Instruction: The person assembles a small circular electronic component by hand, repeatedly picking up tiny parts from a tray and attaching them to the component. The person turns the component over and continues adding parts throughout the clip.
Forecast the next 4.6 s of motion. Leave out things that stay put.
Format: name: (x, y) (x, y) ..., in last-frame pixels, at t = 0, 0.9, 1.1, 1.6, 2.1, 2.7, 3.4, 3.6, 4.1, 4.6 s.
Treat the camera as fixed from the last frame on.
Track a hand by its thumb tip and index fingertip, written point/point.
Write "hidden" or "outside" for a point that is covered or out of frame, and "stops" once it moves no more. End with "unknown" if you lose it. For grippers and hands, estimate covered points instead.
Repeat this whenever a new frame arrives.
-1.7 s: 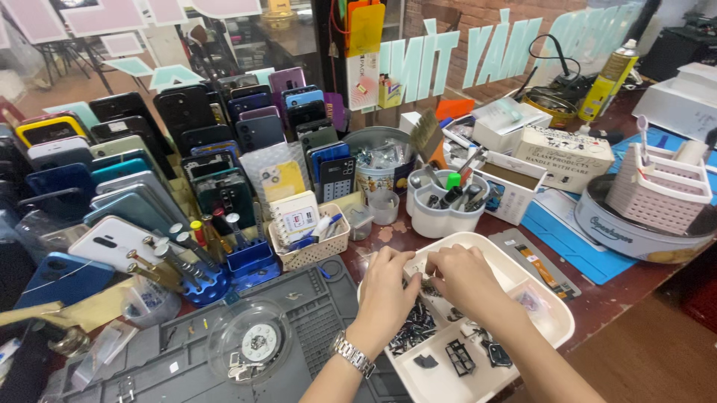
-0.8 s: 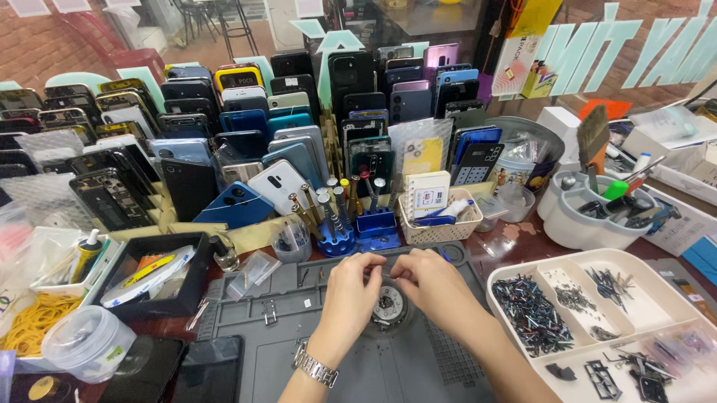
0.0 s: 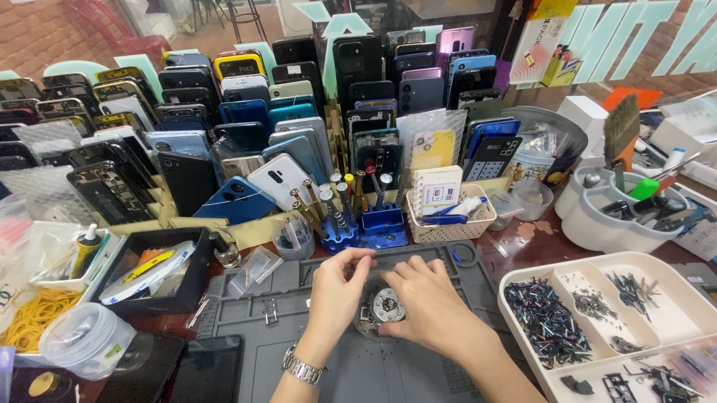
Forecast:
round metal disc component: (388, 306) (384, 279) (385, 275) (381, 273) (381, 276) (379, 271) (386, 276) (388, 282) (382, 290) (383, 294)
left hand: (367, 259)/(372, 254) (363, 257)/(377, 260) (375, 273)/(388, 270) (371, 270)/(385, 266) (373, 270)/(388, 268) (374, 280)/(385, 255) (377, 281)/(388, 263) (380, 281)/(388, 260) (382, 281)/(378, 249) (383, 284)/(385, 268)
right hand: (387, 334)/(383, 280) (377, 305)/(384, 256) (374, 300)/(383, 246) (385, 285)/(382, 263) (384, 284)/(385, 267) (391, 268)/(389, 253) (398, 264)/(396, 266) (402, 259)/(401, 266) (394, 272)/(391, 265) (391, 273)/(392, 274)

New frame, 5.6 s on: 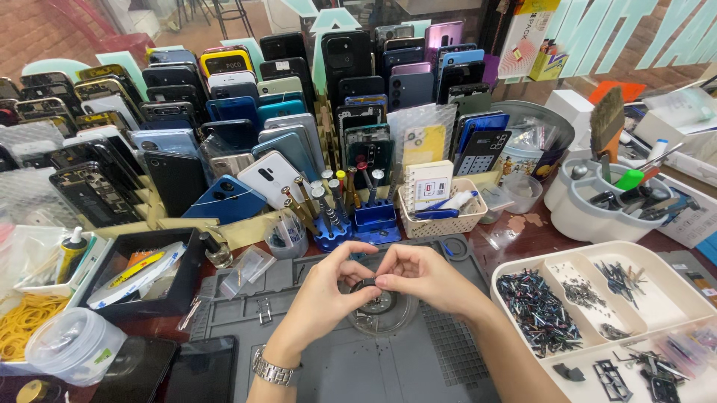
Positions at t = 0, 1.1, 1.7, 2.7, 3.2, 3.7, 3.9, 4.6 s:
round metal disc component: (373, 296) (368, 286) (367, 292) (383, 296) (395, 296) (387, 297) stops
left hand: (380, 292)/(376, 254) (365, 271)/(362, 241) (366, 273)/(368, 245) (389, 283)/(391, 268) (395, 289)/(394, 275) (538, 273)/(535, 268) (584, 285)/(579, 275) (569, 289)/(578, 287)
right hand: (379, 281)/(383, 281) (387, 266)/(385, 266) (387, 275)/(384, 270) (395, 259)/(392, 258) (413, 269)/(412, 267) (542, 264)/(538, 264) (595, 282)/(596, 282) (598, 294)/(589, 284)

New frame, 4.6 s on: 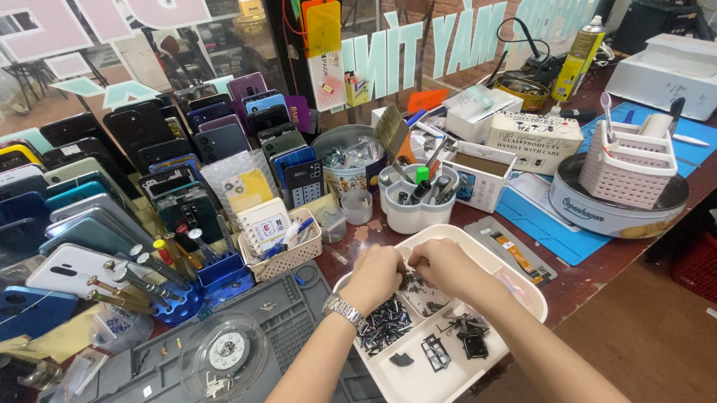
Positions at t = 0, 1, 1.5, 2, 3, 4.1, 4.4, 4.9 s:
left hand: (397, 277)/(403, 272) (403, 283)/(412, 269) (396, 274)/(404, 268) (393, 276)/(397, 270) (402, 285)/(410, 270) (397, 281)/(403, 283) (389, 269)/(395, 268) (339, 281)/(340, 272)
right hand: (418, 273)/(412, 267) (428, 278)/(417, 269) (426, 277)/(417, 271) (416, 284)/(418, 275) (431, 275)/(425, 271) (426, 271)/(409, 276) (419, 265)/(417, 262) (348, 275)/(350, 266)

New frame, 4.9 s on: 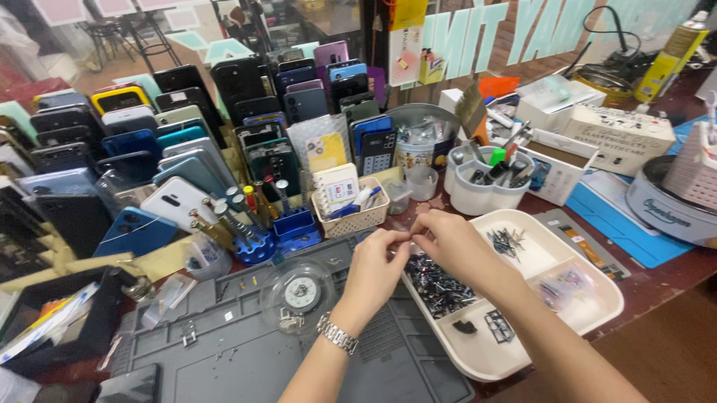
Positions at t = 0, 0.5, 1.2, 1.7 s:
round metal disc component: (301, 293) (286, 291) (288, 268) (278, 275)
left hand: (407, 246)/(407, 237) (257, 258)/(266, 252) (261, 256)/(272, 250) (270, 268)/(283, 250)
right hand: (415, 241)/(416, 234) (290, 311)/(297, 279) (278, 284)/(294, 262) (269, 294)/(273, 250)

